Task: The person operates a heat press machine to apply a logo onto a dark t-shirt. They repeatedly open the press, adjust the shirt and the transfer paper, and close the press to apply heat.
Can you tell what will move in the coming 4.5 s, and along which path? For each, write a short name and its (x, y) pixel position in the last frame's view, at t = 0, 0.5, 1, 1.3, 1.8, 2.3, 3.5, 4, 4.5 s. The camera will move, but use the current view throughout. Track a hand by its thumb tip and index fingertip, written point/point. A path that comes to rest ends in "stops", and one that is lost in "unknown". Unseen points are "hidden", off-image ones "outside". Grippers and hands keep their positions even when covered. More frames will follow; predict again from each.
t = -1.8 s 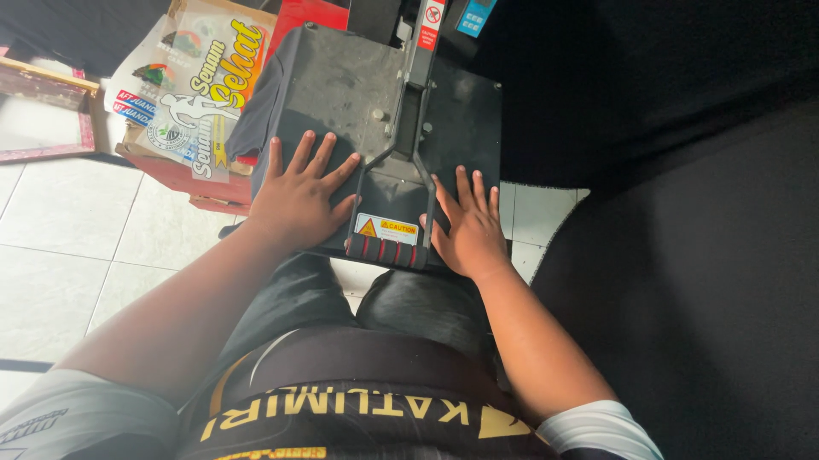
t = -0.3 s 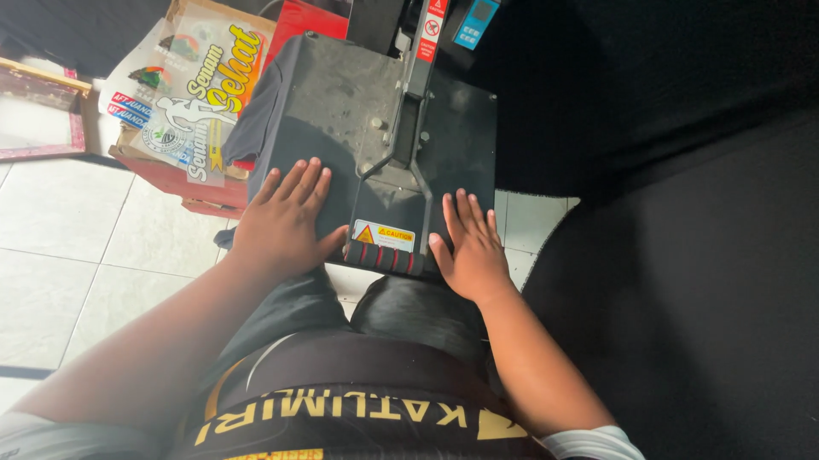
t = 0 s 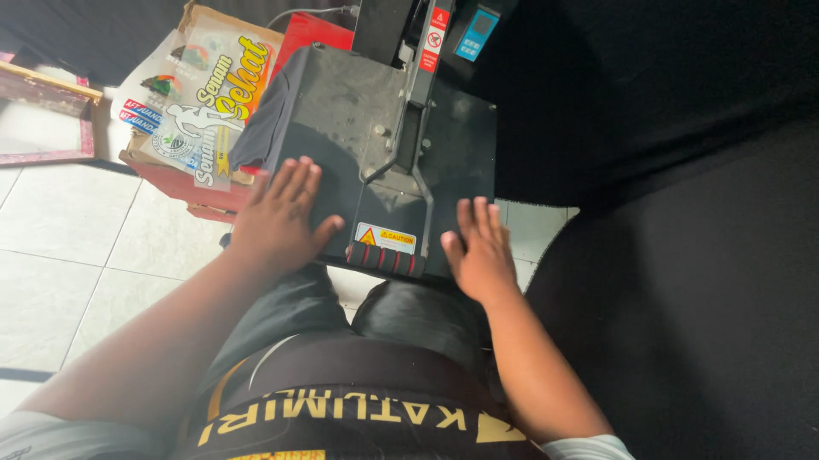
left hand: (338, 220)/(312, 169) (302, 158)/(272, 142) (292, 228)/(268, 195) (387, 291)/(378, 251) (333, 262)/(325, 220) (349, 194)/(330, 155) (353, 207)/(337, 139) (356, 203)/(343, 158) (352, 208)/(344, 149)
right hand: (449, 234)/(467, 200) (482, 209)/(499, 184) (475, 261)/(490, 231) (387, 288)/(394, 240) (431, 281)/(449, 241) (433, 214)/(460, 183) (436, 220)/(467, 174) (432, 220)/(441, 182) (434, 222)/(446, 184)

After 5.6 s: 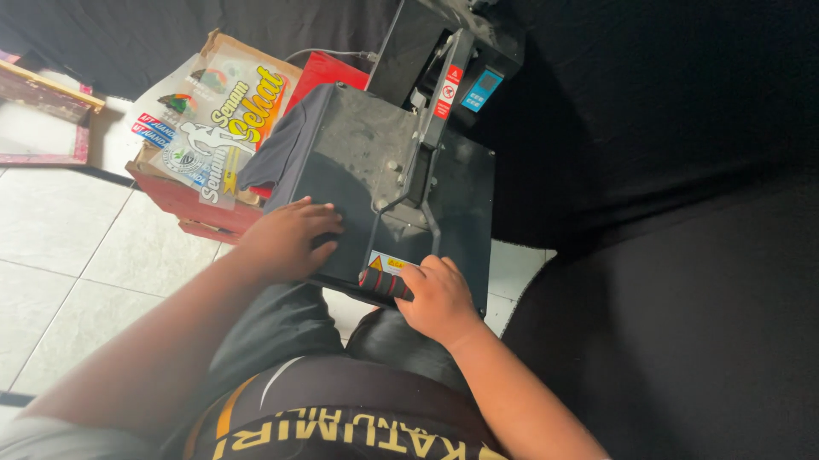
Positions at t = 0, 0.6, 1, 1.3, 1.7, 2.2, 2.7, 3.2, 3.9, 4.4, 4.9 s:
black heat press lid with lever handle: (394, 195) (387, 186) (398, 190) (411, 198) (415, 196) (419, 195) (450, 172) (479, 143) (469, 145) stops
left hand: (333, 248)/(337, 236) (288, 246)/(313, 244) (287, 241)/(313, 242) (298, 242)/(307, 239) (300, 248)/(303, 242) (301, 241)/(304, 236) (321, 154)/(328, 160) (355, 74)/(355, 93) (351, 248)/(345, 207) (347, 251)/(341, 211) (347, 258)/(343, 220)
right hand: (399, 296)/(408, 284) (412, 291)/(423, 267) (497, 293)/(483, 270) (509, 307)/(493, 295) (511, 306)/(499, 304) (519, 302)/(505, 300) (590, 256)/(566, 258) (636, 208)/(610, 210) (422, 253)/(430, 222) (422, 255)/(424, 225) (427, 265)/(425, 236)

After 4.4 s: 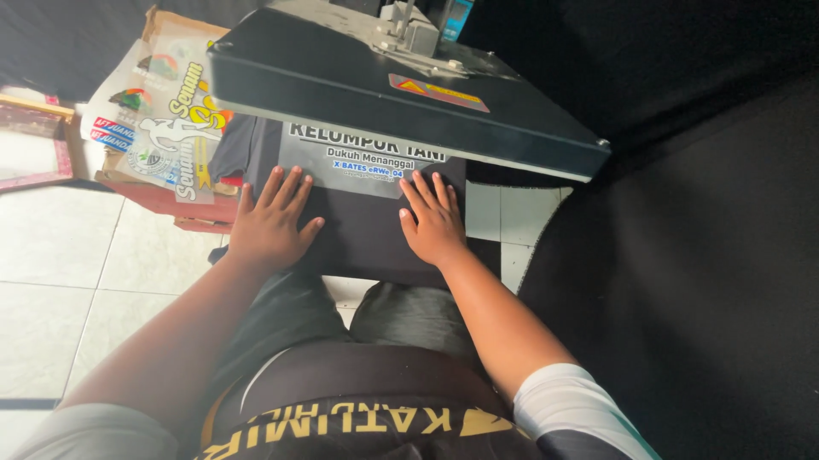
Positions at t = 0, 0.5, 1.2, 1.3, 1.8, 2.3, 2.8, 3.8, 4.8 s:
left hand: (321, 224)/(308, 182) (322, 231)/(312, 192) (323, 231)/(312, 189) (317, 223)/(297, 177) (235, 175)/(232, 182) (227, 146)/(218, 152) (251, 163)/(236, 143) (281, 134)/(275, 116) (317, 254)/(298, 205)
right hand: (405, 215)/(403, 183) (412, 226)/(405, 194) (445, 209)/(456, 180) (469, 199)/(486, 181) (465, 208)/(461, 212) (481, 188)/(476, 194) (470, 203)/(484, 187) (439, 209)/(457, 180) (418, 233)/(436, 197)

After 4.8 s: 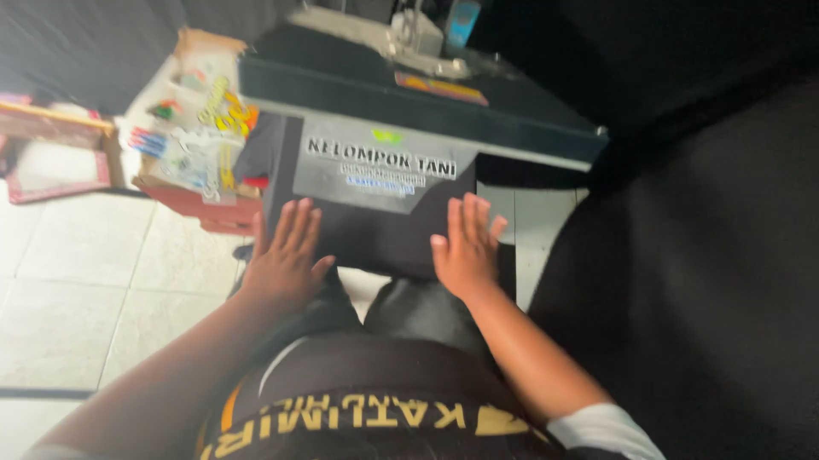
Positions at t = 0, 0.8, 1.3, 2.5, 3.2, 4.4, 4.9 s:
left hand: (336, 262)/(318, 215) (317, 241)/(315, 204) (316, 244)/(319, 211) (317, 242)/(318, 210) (315, 242)/(317, 209) (215, 151)/(214, 177) (270, 54)/(251, 97)
right hand: (434, 242)/(452, 206) (446, 219)/(459, 189) (451, 213)/(461, 180) (450, 212)/(460, 179) (450, 212)/(460, 179) (562, 185)/(560, 182) (571, 126)/(560, 161)

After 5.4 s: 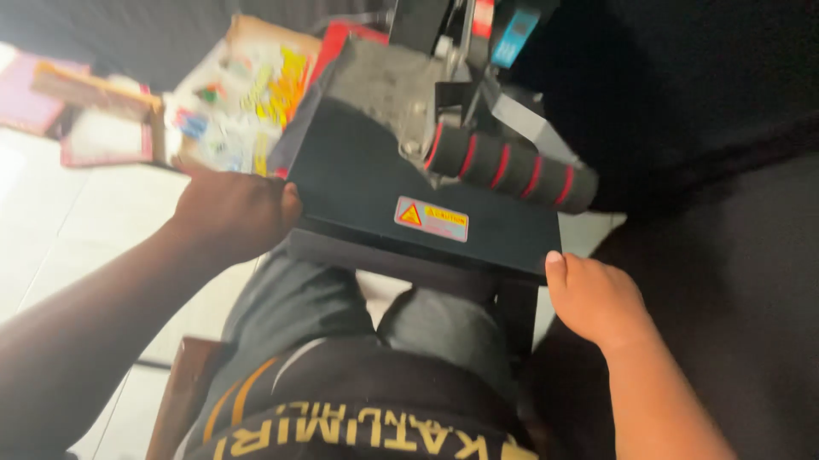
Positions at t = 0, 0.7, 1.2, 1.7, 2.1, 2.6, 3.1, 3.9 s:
black heat press lid with lever handle: (425, 172) (420, 157) stops
left hand: (292, 180)/(268, 209) (290, 219)/(274, 242) (365, 189)/(347, 141) (382, 192)/(365, 148) (383, 198)/(372, 145) (381, 199)/(369, 135) (383, 196)/(375, 151) (384, 197)/(377, 151)
right hand: (554, 252)/(563, 278) (518, 270)/(534, 292) (485, 217)/(508, 174) (470, 209)/(490, 175) (471, 217)/(487, 174) (472, 214)/(499, 164) (469, 216)/(481, 177) (468, 218)/(478, 179)

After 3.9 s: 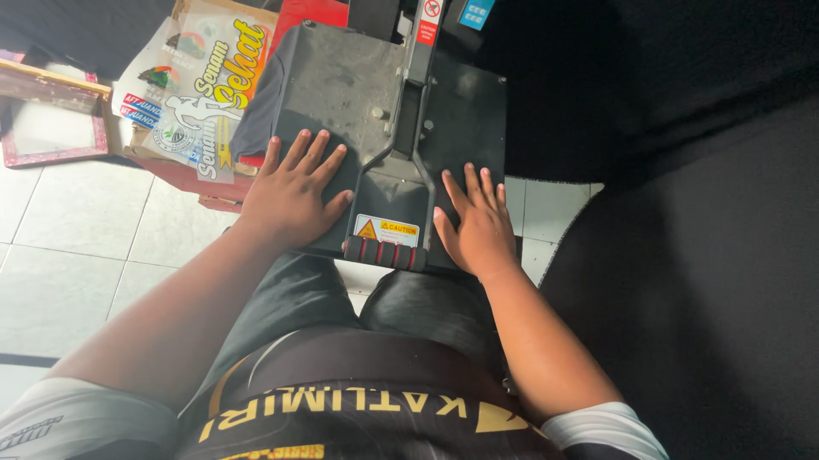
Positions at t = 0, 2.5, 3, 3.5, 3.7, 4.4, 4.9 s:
left hand: (352, 194)/(343, 148) (426, 387)/(423, 356) outside/(614, 428) unknown
right hand: (436, 212)/(445, 173) (446, 205)/(463, 172) (452, 212)/(471, 176) (449, 211)/(469, 177) (450, 210)/(467, 177) (447, 210)/(474, 176) (436, 225)/(445, 179)

